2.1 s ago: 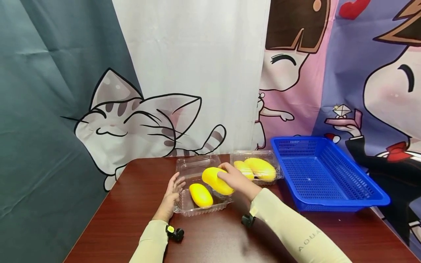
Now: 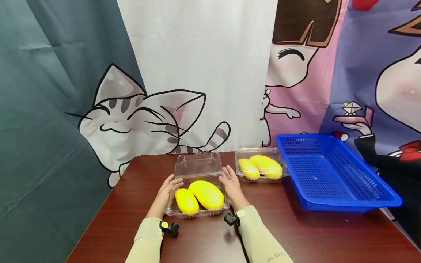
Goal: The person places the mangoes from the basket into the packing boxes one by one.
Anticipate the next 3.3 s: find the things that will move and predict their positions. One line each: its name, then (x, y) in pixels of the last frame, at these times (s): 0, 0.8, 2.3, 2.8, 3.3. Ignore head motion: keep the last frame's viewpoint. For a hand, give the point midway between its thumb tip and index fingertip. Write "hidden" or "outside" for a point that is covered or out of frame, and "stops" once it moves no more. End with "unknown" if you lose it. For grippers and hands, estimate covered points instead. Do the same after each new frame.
large yellow mango: (207, 194) (207, 194) (206, 181) (206, 177) (206, 171)
clear plastic clamshell box: (198, 190) (197, 192) (198, 181) (199, 177) (199, 171)
small yellow mango: (186, 201) (186, 201) (189, 189) (187, 183) (188, 176)
left hand: (175, 179) (163, 173) unknown
right hand: (223, 171) (221, 163) (221, 171) (221, 172) (220, 176)

